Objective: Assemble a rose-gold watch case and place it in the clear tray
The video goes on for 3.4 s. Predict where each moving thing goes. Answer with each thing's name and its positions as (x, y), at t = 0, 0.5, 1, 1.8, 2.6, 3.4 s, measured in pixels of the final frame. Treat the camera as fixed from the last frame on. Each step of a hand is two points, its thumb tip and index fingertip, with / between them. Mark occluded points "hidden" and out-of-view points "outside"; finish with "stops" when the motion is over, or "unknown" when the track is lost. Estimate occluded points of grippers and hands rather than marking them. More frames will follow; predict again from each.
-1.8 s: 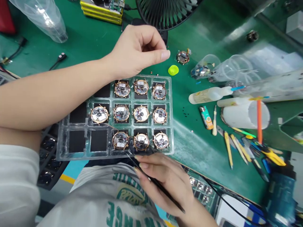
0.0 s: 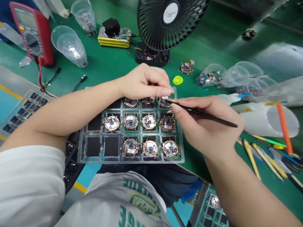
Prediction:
black tweezers: (203, 114) (200, 113) (251, 139) (281, 137) (270, 130) (261, 129)
left hand: (174, 98)/(170, 95) (174, 100)/(165, 98) (173, 92)/(159, 93) (209, 130)/(197, 124) (202, 127)/(191, 122) (193, 123)/(183, 114)
right hand: (171, 106)/(178, 102) (174, 105)/(178, 101) (204, 122)/(219, 122) (289, 128)/(270, 118) (288, 123)/(262, 113) (282, 123)/(251, 114)

